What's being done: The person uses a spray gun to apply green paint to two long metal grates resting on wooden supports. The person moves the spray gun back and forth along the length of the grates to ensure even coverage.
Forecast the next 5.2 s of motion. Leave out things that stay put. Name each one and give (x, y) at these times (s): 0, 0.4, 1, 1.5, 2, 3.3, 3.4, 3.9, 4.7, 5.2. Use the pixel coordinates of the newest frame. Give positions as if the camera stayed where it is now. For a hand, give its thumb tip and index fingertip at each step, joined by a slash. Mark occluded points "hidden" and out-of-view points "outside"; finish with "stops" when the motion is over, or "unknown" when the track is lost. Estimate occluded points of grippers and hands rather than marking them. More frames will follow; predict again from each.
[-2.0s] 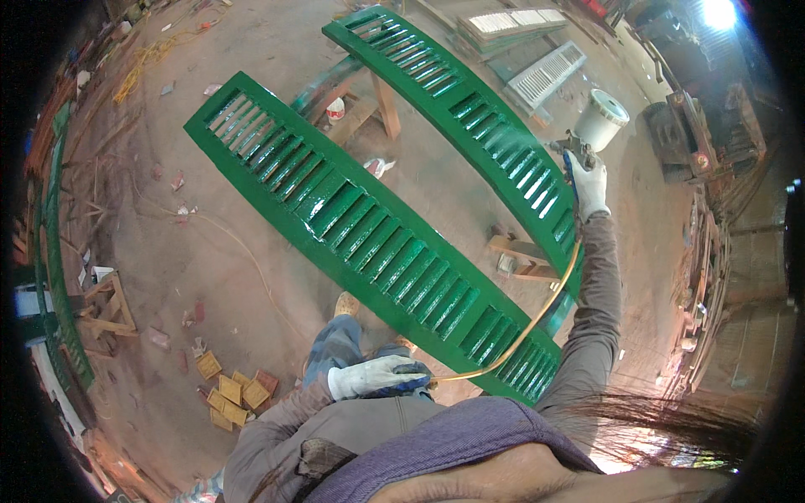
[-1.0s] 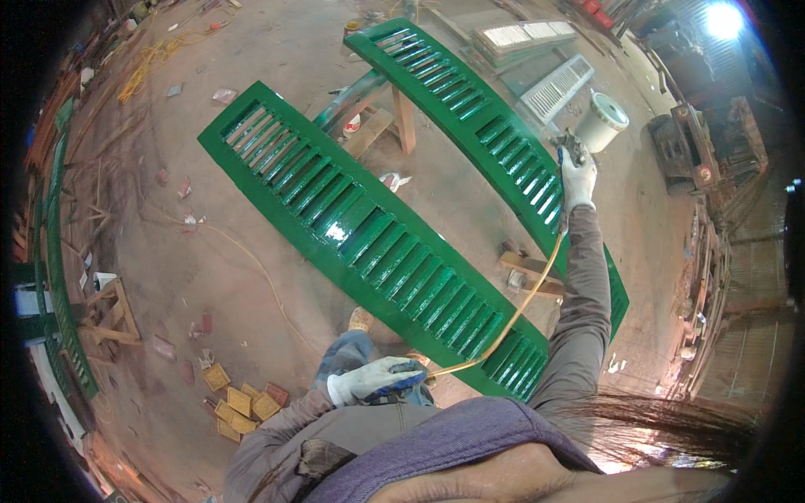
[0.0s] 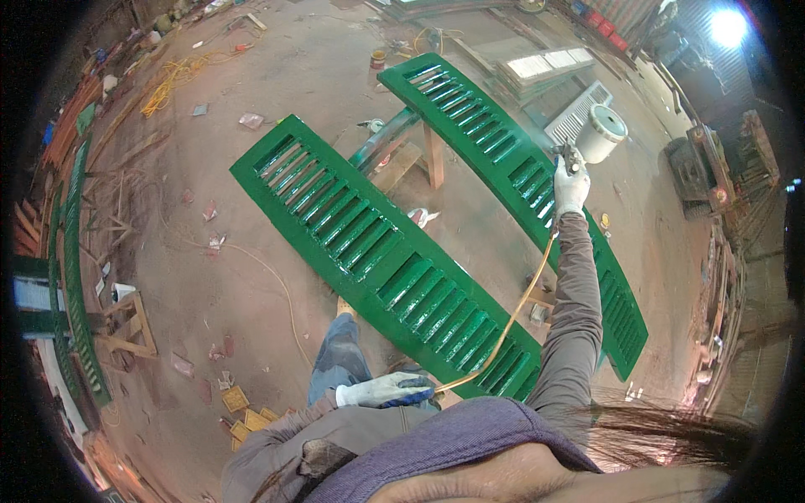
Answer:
spray gun with white paint cup: (580, 152) (556, 160) (543, 134) (543, 100) (520, 98) (481, 75) (489, 70) (473, 67) (476, 55) (461, 55)
yellow air hose: (511, 323) (501, 318) (477, 286) (457, 253) (453, 249) (431, 223) (422, 223) (422, 217) (403, 197) (419, 210)
left hand: (423, 395)/(437, 388) (364, 365)/(389, 359) (363, 331)/(381, 337) (361, 307)/(375, 323) (355, 305)/(371, 317) (336, 283)/(358, 291) (340, 278)/(359, 288) (337, 272)/(359, 282) (335, 255)/(353, 267) (342, 284)/(362, 290)
right hand: (558, 157)/(568, 150) (537, 168)/(539, 162) (522, 142)/(525, 136) (522, 109)/(532, 103) (502, 105)/(509, 96) (464, 86)/(472, 81) (471, 79)/(481, 74) (452, 78)/(460, 71) (454, 61)/(466, 56) (441, 62)/(450, 55)

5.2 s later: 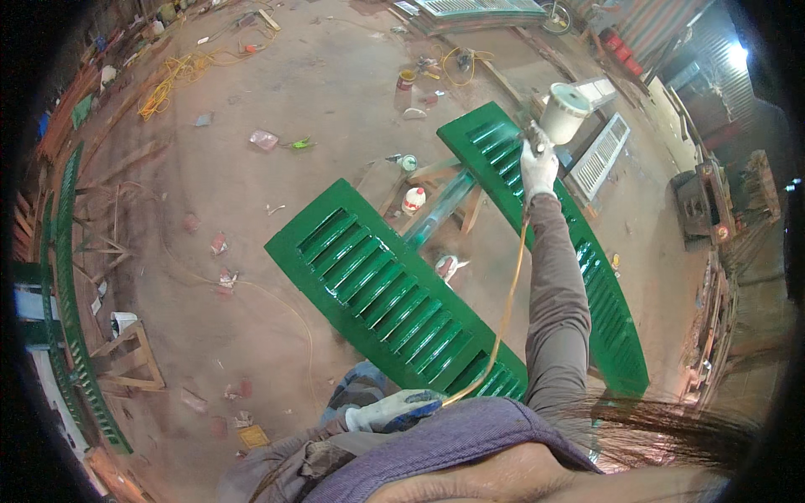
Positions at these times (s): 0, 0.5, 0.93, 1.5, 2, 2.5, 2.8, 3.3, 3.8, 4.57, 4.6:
spray gun with white paint cup: (547, 136) (540, 147) (553, 152) (558, 459) outside outside outside (619, 495) (656, 438) (659, 417) (661, 415)
yellow air hose: (503, 327) (509, 341) (477, 322) (479, 495) outside outside outside outside (610, 498) (623, 486) (623, 485)
left hand: (432, 403)/(444, 400) (440, 423)/(452, 420) (437, 409)/(450, 407) (477, 476)/(486, 451) outside outside (558, 501)/(559, 498) outside/(588, 494) outside outside/(598, 498) outside/(599, 498)
right hand: (525, 140)/(533, 130) (519, 152)/(521, 145) (530, 147)/(533, 142) (541, 486)/(548, 461) outside outside outside outside/(614, 495) (648, 444)/(651, 438) (650, 425)/(654, 416) (652, 422)/(656, 413)

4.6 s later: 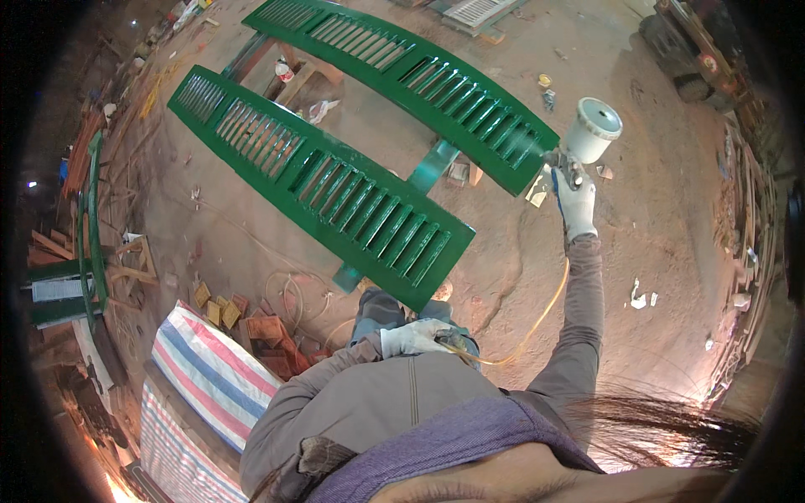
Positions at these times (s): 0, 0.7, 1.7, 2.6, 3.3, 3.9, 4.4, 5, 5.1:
spray gun with white paint cup: (575, 160) (570, 133) (538, 109) (516, 95) (485, 80) (477, 67) (482, 69) (481, 223) (481, 252)
yellow air hose: (532, 331) (516, 301) (505, 278) (498, 270) (495, 248) (471, 246) (483, 268) (470, 366) (465, 384)
left hand: (454, 357)/(464, 345) (449, 339)/(455, 332) (446, 336)/(451, 321) (444, 329)/(448, 319) (445, 325)/(451, 316) (438, 321)/(443, 312) (445, 330)/(451, 319) (403, 365)/(412, 348) (396, 371)/(408, 355)
right hand: (556, 172)/(563, 158) (547, 146)/(554, 130) (516, 119)/(523, 105) (493, 106)/(499, 91) (469, 91)/(473, 80) (457, 76)/(464, 65) (457, 77)/(461, 70) (473, 252)/(480, 234) (473, 280)/(483, 257)

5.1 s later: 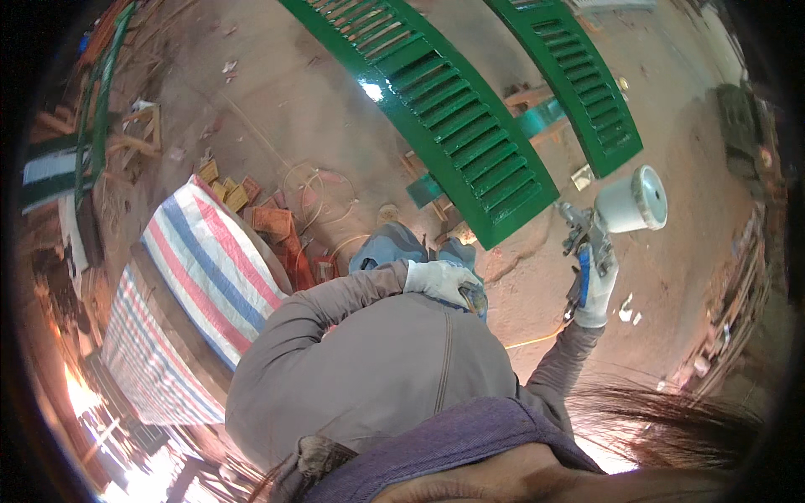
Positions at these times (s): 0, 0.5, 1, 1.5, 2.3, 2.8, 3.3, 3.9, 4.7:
spray gun with white paint cup: (596, 224) (579, 341) (597, 303) (469, 213) outside outside (187, 52) (216, 101) (222, 114)
yellow air hose: (532, 341) (321, 225) (300, 219) (242, 199) (259, 111) (193, 65) (189, 66) (175, 81) (173, 78)
left hand: (468, 312)/(478, 297) (477, 345)/(488, 342) (487, 334)/(497, 327) (373, 282)/(387, 267) (244, 101)/(250, 89) (204, 44)/(209, 37) (210, 32)/(215, 30) (201, 34)/(206, 38) (200, 38)/(206, 39)
right hand: (585, 246)/(591, 229) (561, 319)/(568, 292) (567, 290)/(569, 260) (450, 251)/(475, 216) outside (216, 11)/(245, 5) (164, 63)/(198, 56) (196, 102)/(220, 102) (199, 107)/(223, 108)

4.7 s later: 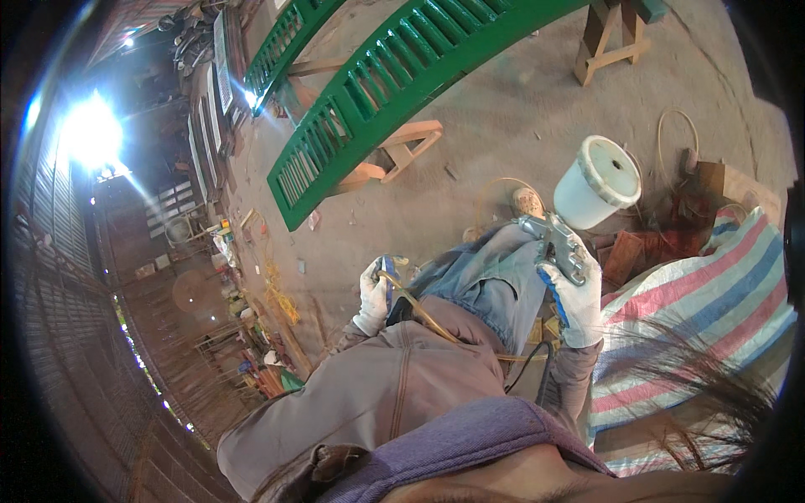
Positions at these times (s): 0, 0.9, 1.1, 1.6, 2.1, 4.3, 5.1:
spray gun with white paint cup: (566, 226) (296, 228) (257, 238) (219, 221) (197, 211) (184, 55) (208, 3)
yellow air hose: (434, 324) (374, 328) (351, 328) (283, 295) (249, 256) outside outside
left hand: (388, 271)/(396, 262) (342, 326)/(344, 322) (322, 325)/(324, 322) (261, 290)/(261, 287) (230, 244)/(232, 242) outside outside
right hand: (535, 268)/(553, 226) (303, 251)/(310, 228) (261, 257)/(265, 234) (221, 228)/(223, 215) (201, 217)/(202, 208) (182, 51)/(189, 55) outside/(212, 6)

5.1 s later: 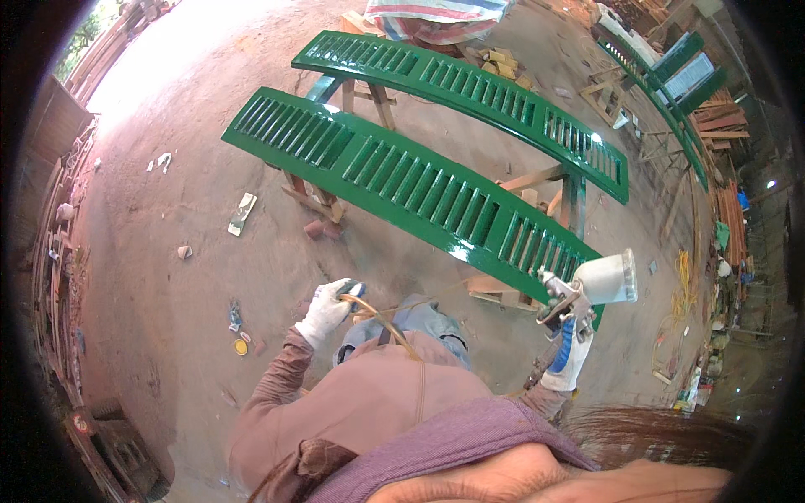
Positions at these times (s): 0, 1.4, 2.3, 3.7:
spray gun with white paint cup: (576, 293) (496, 191) (452, 147) (320, 54)
yellow air hose: (394, 331) (337, 261) (306, 239) (237, 168)
left hand: (354, 293)/(356, 289) (297, 231)/(304, 228) (279, 209)/(283, 211) (205, 159)/(211, 164)
right hand: (568, 315)/(573, 301) (478, 203)/(494, 201) (435, 159)/(453, 156) (309, 57)/(318, 51)

